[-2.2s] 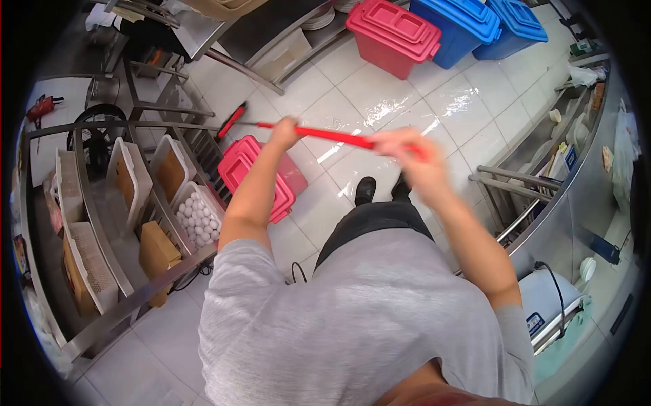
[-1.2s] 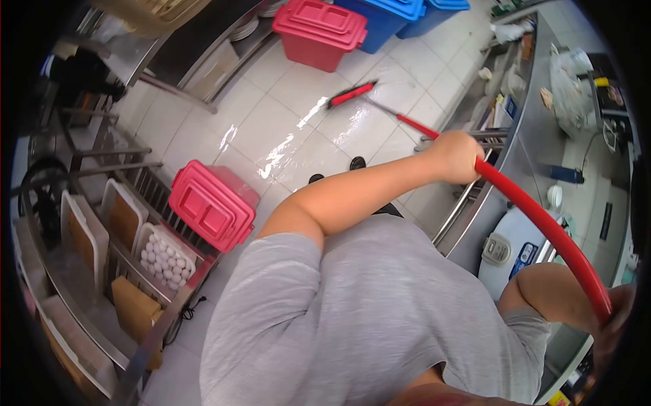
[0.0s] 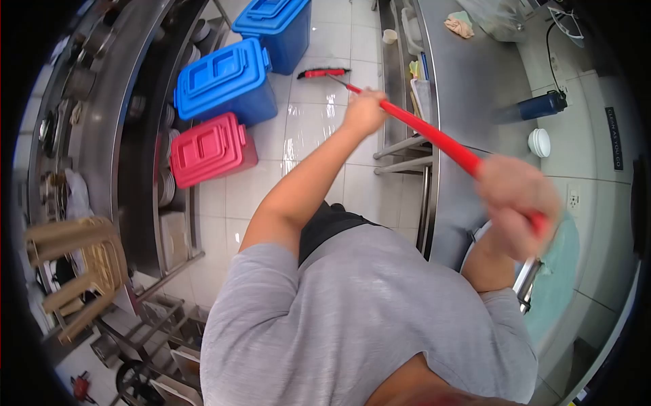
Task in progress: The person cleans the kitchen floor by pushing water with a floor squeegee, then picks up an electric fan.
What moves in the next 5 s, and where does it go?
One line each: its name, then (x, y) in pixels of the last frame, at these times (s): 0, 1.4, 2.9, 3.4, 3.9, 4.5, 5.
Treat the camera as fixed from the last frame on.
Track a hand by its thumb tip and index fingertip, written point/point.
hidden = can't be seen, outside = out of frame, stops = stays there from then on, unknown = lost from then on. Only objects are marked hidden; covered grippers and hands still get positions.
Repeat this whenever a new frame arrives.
red floor squeegee: (387, 107) outside outside outside outside hidden outside
left hand: (389, 111)/(382, 106) outside outside outside outside outside outside
right hand: (489, 220)/(513, 218) outside unknown

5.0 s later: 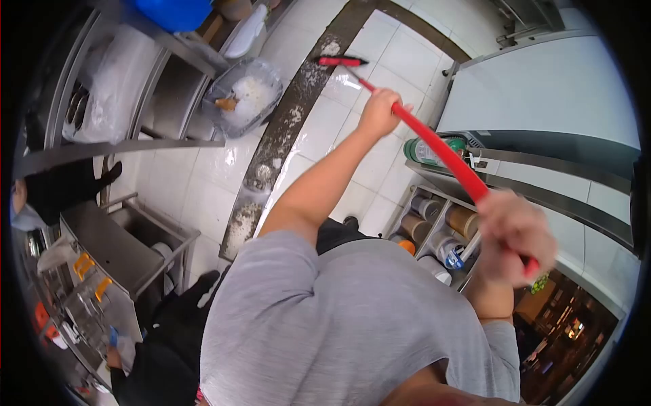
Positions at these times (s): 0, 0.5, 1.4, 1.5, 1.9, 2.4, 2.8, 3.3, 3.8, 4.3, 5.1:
red floor squeegee: (399, 110) (489, 109) (475, 44) (470, 34) (463, 17) (411, 1) outside (429, 27) (438, 7) (452, 30) (412, 21)
left hand: (410, 107)/(396, 107) (472, 139)/(476, 114) (390, 40)/(382, 45) (427, 19)/(419, 28) outside/(443, 7) outside outside (408, 22)/(403, 24) (350, 63)/(341, 66) (339, 84)/(332, 88) (329, 141)/(324, 148)
right hand: (510, 260)/(515, 239) (629, 215)/(630, 211) (469, 47)/(472, 49) (461, 33)/(464, 35) (444, 21)/(445, 24) (397, 14)/(397, 18) outside (436, 36)/(433, 31) (439, 16)/(437, 9) (474, 49)/(461, 35) (429, 36)/(415, 30)

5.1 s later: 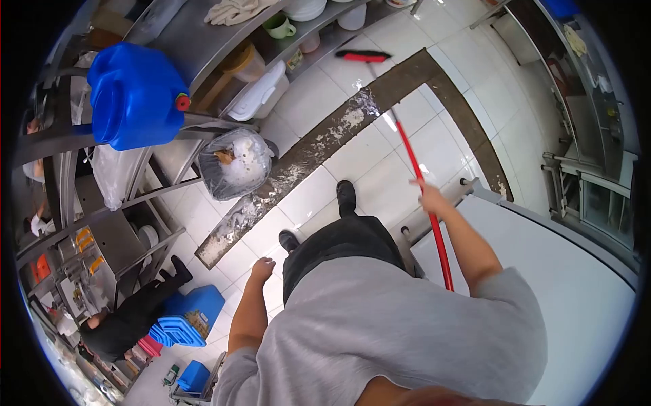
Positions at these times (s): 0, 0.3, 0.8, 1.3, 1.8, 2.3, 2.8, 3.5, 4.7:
red floor squeegee: (416, 168) (401, 201) (367, 154) (355, 250) (320, 285) (249, 298) (168, 287) (149, 267) (151, 301)
left hand: (274, 261)/(271, 260) (286, 227)/(285, 223) (280, 263)/(278, 261) (269, 264)/(269, 260) (243, 309)/(244, 308) (251, 299)/(248, 289) (180, 259)/(177, 256) (163, 241)/(161, 243) (158, 271)/(161, 275)
right hand: (423, 197)/(412, 181) (433, 255)/(424, 222) (378, 173)/(373, 150) (375, 295)/(376, 262) (341, 325)/(342, 295) (299, 342)/(283, 320) (193, 345)/(177, 322) (144, 293)/(141, 283) (156, 337)/(153, 334)

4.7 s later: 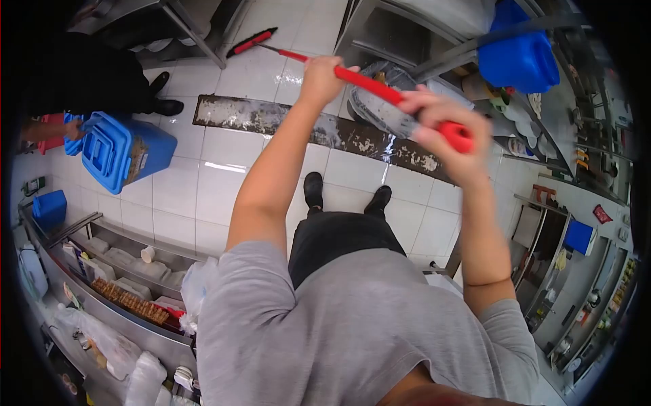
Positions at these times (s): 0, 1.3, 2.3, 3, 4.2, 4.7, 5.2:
red floor squeegee: (343, 73) (187, 334) (153, 355) (54, 334) hidden hidden hidden
left hand: (357, 71)/(337, 74) (205, 269)/(207, 278) (166, 280)/(157, 279) (144, 326)/(138, 327) (60, 268)/(60, 270) (50, 261)/(50, 260) (34, 233)/(33, 233)
right hand: (413, 139)/(426, 133) outside unknown

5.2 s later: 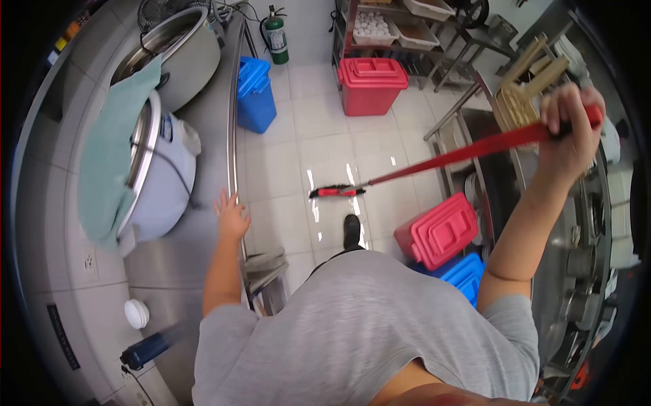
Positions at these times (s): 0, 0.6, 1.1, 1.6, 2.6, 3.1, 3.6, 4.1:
red floor squeegee: (432, 163) outside outside outside outside (357, 15) outside (321, 20)
left hand: (244, 215)/(243, 209) (242, 209)/(240, 209) (325, 13)/(310, 5) outside unknown
right hand: (572, 93)/(578, 97) outside outside outside unknown

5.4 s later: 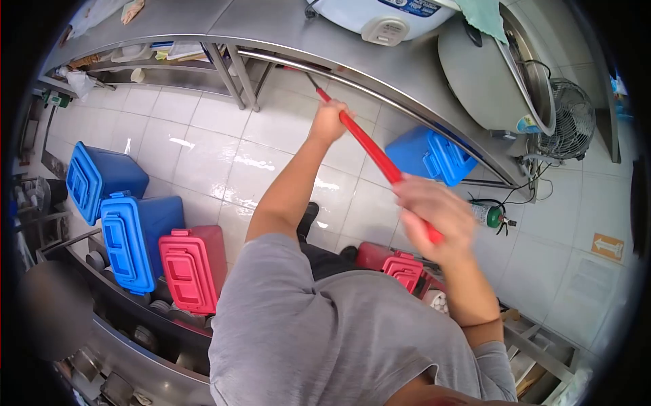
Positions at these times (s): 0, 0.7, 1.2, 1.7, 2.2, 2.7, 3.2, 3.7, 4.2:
red floor squeegee: (346, 120) (417, 210) (278, 162) (481, 248) (487, 243) (327, 171) (387, 137) (420, 101) (414, 104)
left hand: (354, 116)/(343, 117) (426, 207)/(421, 204) (292, 156)/(289, 156) (472, 257)/(469, 253) (480, 253)/(478, 248) (326, 170)/(319, 166) (386, 147)/(384, 139) (416, 121)/(423, 116) (413, 121)/(416, 112)
right hand: (395, 218)/(413, 212) (560, 326)/(554, 330) (508, 181)/(488, 188) (568, 311)/(560, 313) (590, 322)/(580, 325) (482, 201)/(477, 196) (390, 269)/(392, 270) (427, 183)/(414, 183) (436, 174)/(433, 171)

